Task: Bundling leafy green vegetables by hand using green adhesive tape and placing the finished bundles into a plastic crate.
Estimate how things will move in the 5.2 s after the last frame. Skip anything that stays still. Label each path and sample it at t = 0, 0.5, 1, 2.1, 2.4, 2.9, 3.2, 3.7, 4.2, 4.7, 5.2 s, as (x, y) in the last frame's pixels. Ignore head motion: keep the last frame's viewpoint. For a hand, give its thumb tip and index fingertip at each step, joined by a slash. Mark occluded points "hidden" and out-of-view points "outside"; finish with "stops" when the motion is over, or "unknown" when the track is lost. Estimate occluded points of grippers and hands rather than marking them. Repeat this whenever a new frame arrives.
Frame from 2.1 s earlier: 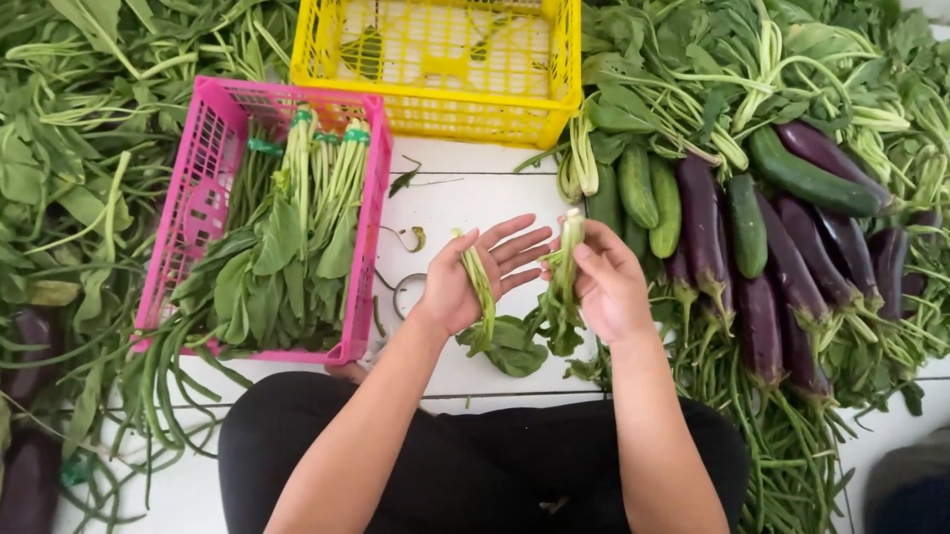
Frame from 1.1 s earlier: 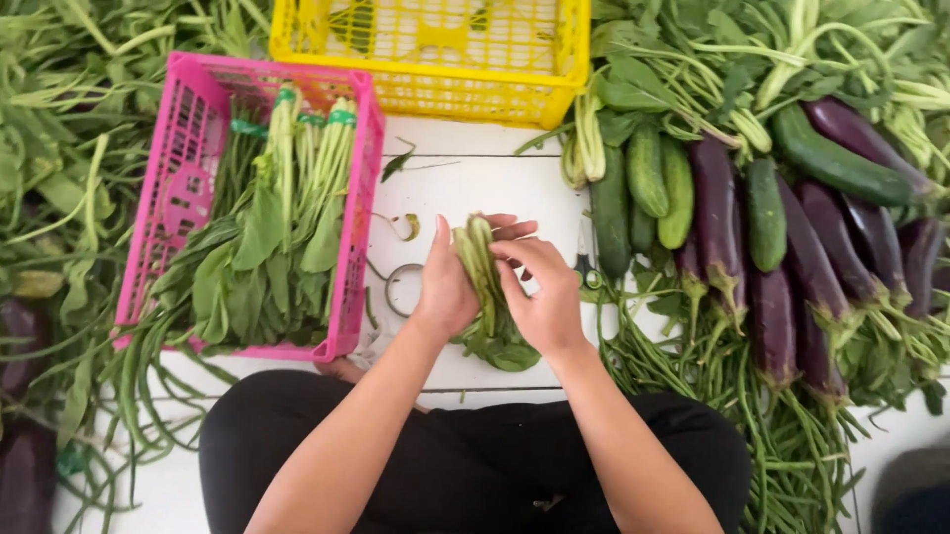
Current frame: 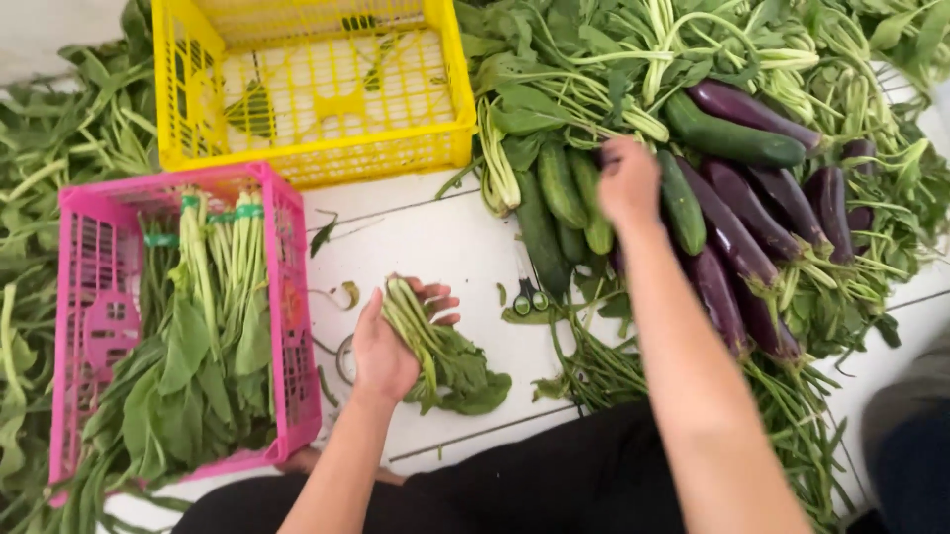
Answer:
leafy green with pale stems: (422, 349) (425, 340) (423, 345) (424, 336) (416, 343) (399, 373) (396, 385) (416, 367) (408, 357) (336, 346) (343, 349)
leafy green with green stems: (438, 343) (441, 333) (440, 339) (442, 331) (435, 337) (414, 364) (412, 375) (425, 361) (421, 349) (354, 334) (361, 338)
leafy green with purplish stem: (572, 119) (570, 76) hidden (539, 86) (572, 73) (508, 311) (469, 353) (441, 352) (434, 342) (395, 317) (402, 321)
left hand: (370, 287)/(414, 287) (383, 282)/(422, 283) (374, 285)/(419, 289) (383, 283)/(424, 280) (377, 291)/(418, 280) (351, 305)/(399, 295) (344, 320)/(397, 310) (375, 306)/(422, 279) (355, 294)/(405, 280) (243, 292)/(286, 254) (256, 296)/(301, 256)
right hand: (611, 165)/(602, 151) (631, 43)/(634, 85) outside (583, 111)/(581, 92) (638, 26)/(633, 25) (501, 233)/(469, 215) (453, 314)/(442, 283) (431, 332)/(436, 326) (433, 321)/(422, 318) (499, 275)/(463, 286) (505, 269)/(463, 287)

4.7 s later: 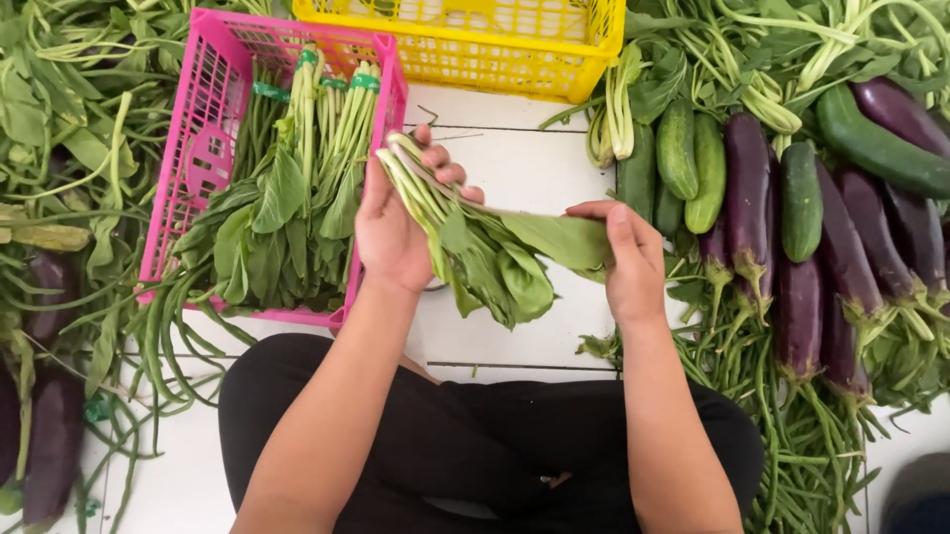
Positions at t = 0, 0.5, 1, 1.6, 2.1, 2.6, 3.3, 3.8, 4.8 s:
leafy green with pale stems: (436, 233) (442, 237) (490, 265) (487, 258) (466, 245) (460, 242) (466, 245) stops
leafy green with green stems: (456, 227) (461, 232) (504, 260) (502, 253) (482, 239) (478, 234) (485, 239) stops
leafy green with purplish stem: (497, 223) (503, 229) (526, 257) (523, 246) (552, 241) (582, 240) (552, 247) (543, 238) (545, 246)
left hand: (368, 153)/(419, 127) (379, 161)/(432, 133) (466, 183)/(522, 183) (455, 180)/(513, 177) (422, 166)/(474, 156) (410, 165)/(460, 151) (421, 169)/(470, 156) (429, 171)/(478, 160) (430, 171)/(483, 163)
right hand: (619, 208)/(572, 213) (626, 204)/(570, 215) (595, 210)/(563, 221) (523, 258)/(533, 228) (560, 234)/(564, 221) (589, 217)/(594, 197) (551, 237)/(546, 211) (540, 271)/(539, 223) (526, 264)/(546, 230)

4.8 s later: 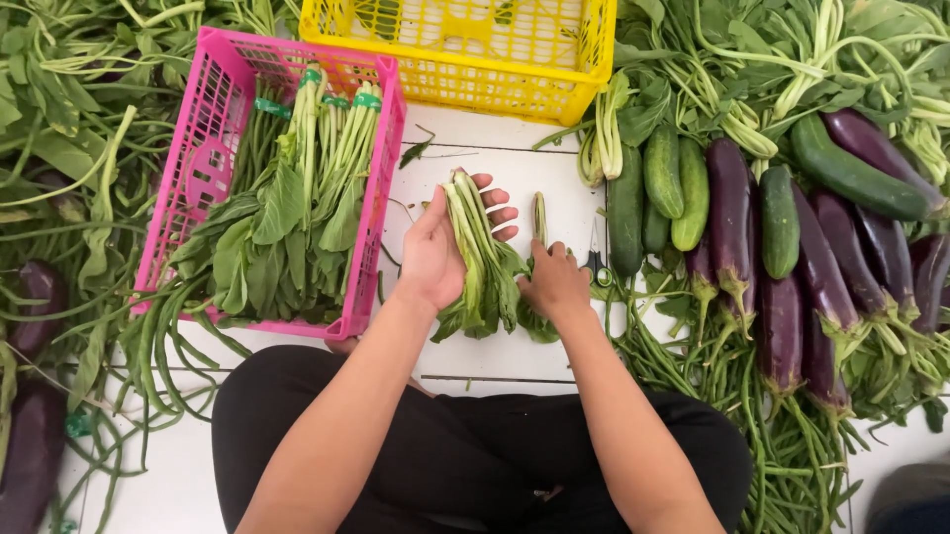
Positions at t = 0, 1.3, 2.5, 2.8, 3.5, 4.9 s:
leafy green with green stems: (490, 252) (509, 251) (544, 255) (527, 263) stops
left hand: (433, 185)/(484, 177) (437, 183)/(490, 174) (428, 182)/(474, 160) stops
right hand: (521, 277)/(540, 244) (496, 274)/(499, 260) (542, 240)/(544, 237) (524, 261)/(530, 256) (521, 261)/(532, 240) (474, 286)/(470, 255)

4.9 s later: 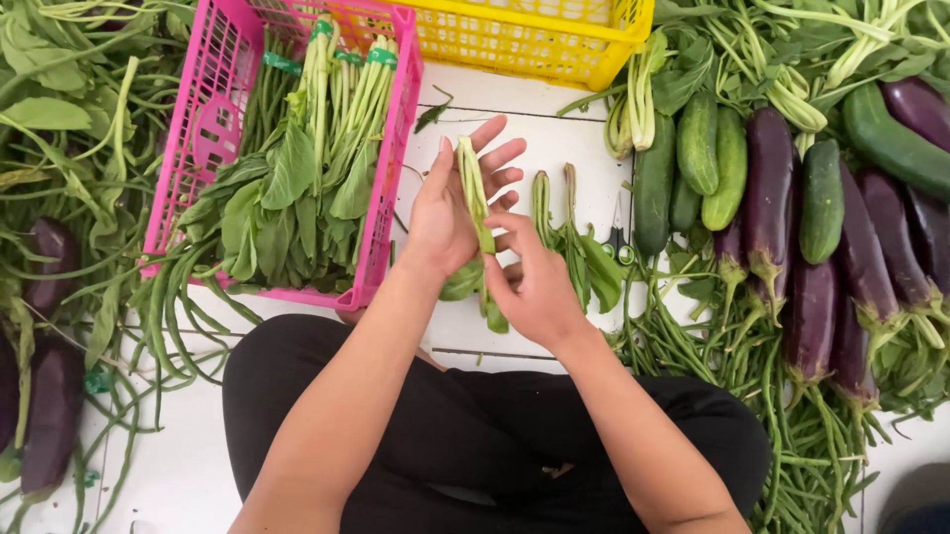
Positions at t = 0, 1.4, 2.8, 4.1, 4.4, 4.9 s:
green adhesive tape roll: hidden (438, 249) (439, 239) (544, 259) (551, 223) (555, 206)
leafy green with pale stems: (481, 227) (529, 251) (523, 264) (525, 273) stops
left hand: (441, 139)/(495, 120) (523, 280)/(515, 259) (448, 262)/(445, 256) (518, 258)/(529, 265) (538, 247)/(546, 248) (553, 246)/(561, 233)
right hand: (491, 260)/(489, 228) (530, 221)/(535, 186) (522, 251)/(530, 233) (580, 253)/(574, 245) (577, 242)/(584, 226) (574, 234)/(589, 227)

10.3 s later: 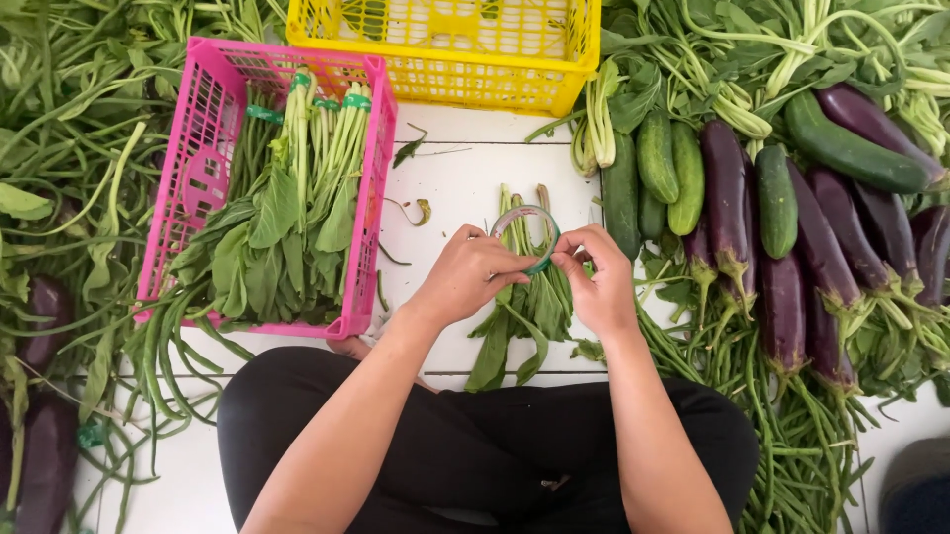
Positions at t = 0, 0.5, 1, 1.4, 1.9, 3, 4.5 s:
green adhesive tape roll: (525, 239) (522, 236) (514, 246) (500, 260) (491, 259) (481, 255) (468, 297)
left hand: (525, 280)/(536, 263) (522, 273)/(532, 257) (514, 267)/(515, 259) (515, 267)/(509, 263) (506, 258)/(488, 266) (496, 257)/(490, 260) (489, 294)/(526, 261)
right hand: (550, 248)/(555, 250) (554, 242)/(553, 249) (548, 243)/(557, 238) (537, 252)/(531, 254) (543, 255)/(539, 258) (552, 247)/(578, 241) (544, 256)/(566, 241)

